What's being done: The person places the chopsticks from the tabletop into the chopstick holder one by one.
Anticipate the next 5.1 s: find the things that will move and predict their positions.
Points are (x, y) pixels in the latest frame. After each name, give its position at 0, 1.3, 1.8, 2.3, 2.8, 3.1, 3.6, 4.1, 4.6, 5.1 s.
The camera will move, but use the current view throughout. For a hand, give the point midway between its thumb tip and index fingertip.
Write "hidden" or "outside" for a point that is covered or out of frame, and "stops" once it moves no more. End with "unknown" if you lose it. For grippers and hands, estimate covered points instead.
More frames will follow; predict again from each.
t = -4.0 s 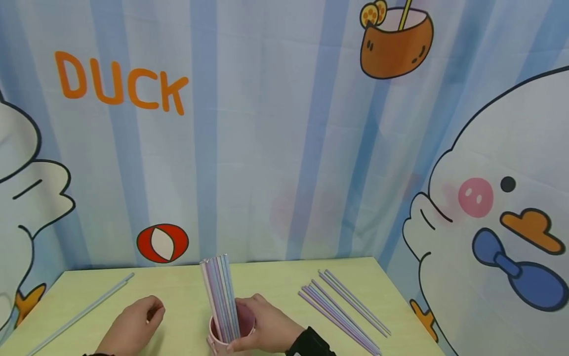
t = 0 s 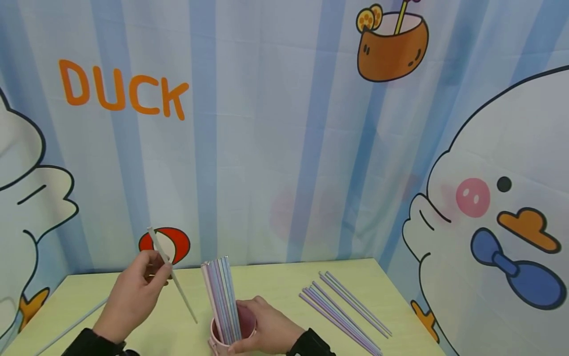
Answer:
pale green chopstick: (172, 275) (202, 292) (209, 302) (208, 303) (204, 308) stops
light blue chopstick: (85, 317) (85, 317) (85, 317) (85, 317) (85, 317) (85, 317) (85, 317) (91, 310) (92, 311) (102, 315)
left hand: (179, 255) (207, 276) (217, 291) (220, 303) (202, 312) (178, 308) (142, 305) (126, 302) (121, 312) (120, 315)

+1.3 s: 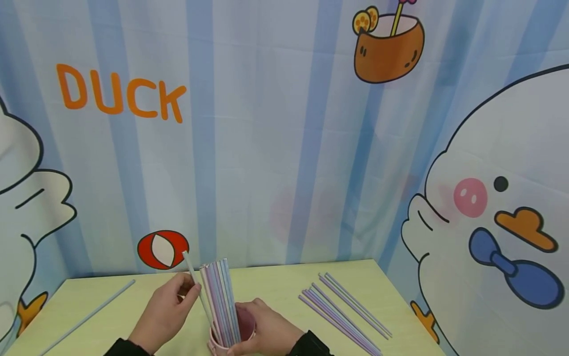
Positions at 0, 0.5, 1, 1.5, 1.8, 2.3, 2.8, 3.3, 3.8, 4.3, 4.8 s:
pale green chopstick: (200, 295) (208, 305) (207, 305) (203, 311) stops
light blue chopstick: (88, 317) (88, 317) (88, 317) (88, 317) (88, 317) (88, 317) (89, 314) (90, 314) (100, 318) (117, 325) (136, 328)
left hand: (206, 279) (215, 293) (218, 305) (201, 315) (176, 311) (141, 308) (125, 305) (119, 315) (119, 319) (130, 324) (145, 320)

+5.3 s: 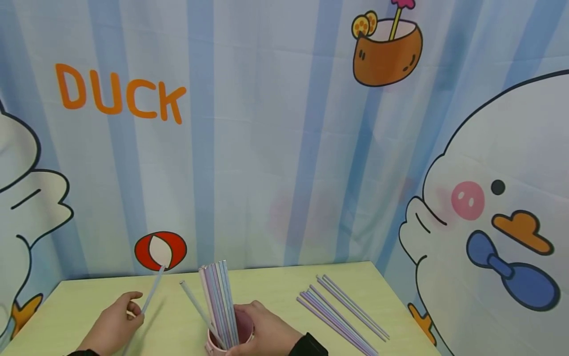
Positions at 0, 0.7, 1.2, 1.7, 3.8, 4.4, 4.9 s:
light blue chopstick: (143, 311) (160, 291) (176, 285) (190, 300) (216, 306) stops
purple chopstick: (335, 328) (335, 328) (335, 328) (335, 328) (332, 330) (332, 331) (312, 316)
left hand: (152, 296) (168, 273) (183, 269) (195, 286) (237, 320) (234, 318) (232, 317)
right hand: (230, 318) (229, 319) (231, 317) (233, 316) (310, 309) (313, 311) unknown

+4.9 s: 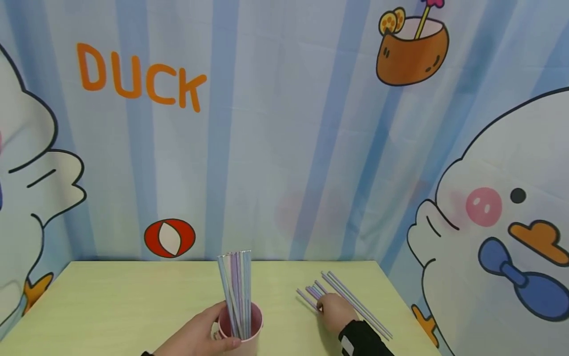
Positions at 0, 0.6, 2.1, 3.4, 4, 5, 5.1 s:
purple chopstick: (321, 310) (297, 290) (258, 282) (254, 290) stops

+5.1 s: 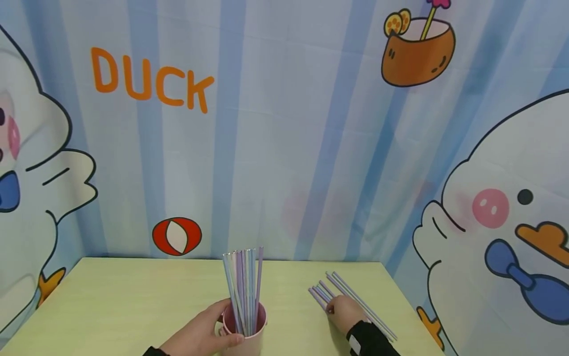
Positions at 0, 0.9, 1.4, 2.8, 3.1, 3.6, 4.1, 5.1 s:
purple chopstick: hidden (318, 318) (302, 295) (267, 269) (264, 277) (260, 289) stops

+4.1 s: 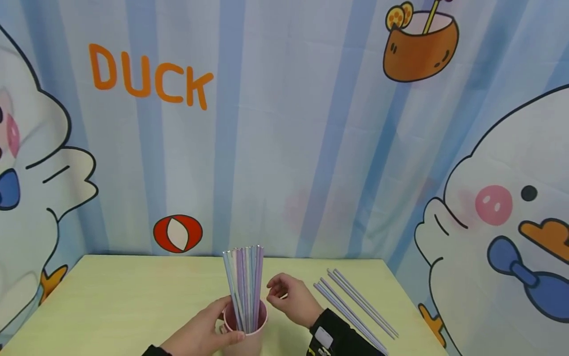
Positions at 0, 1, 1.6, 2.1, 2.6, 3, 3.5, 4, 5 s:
purple chopstick: (349, 319) (348, 317) (347, 318) (344, 319) (331, 324) (324, 323) (310, 304) (296, 279) (273, 256)
right hand: (269, 284) (326, 296) (330, 299) (326, 300) (317, 304) (310, 303) (300, 282) (292, 258) (277, 237)

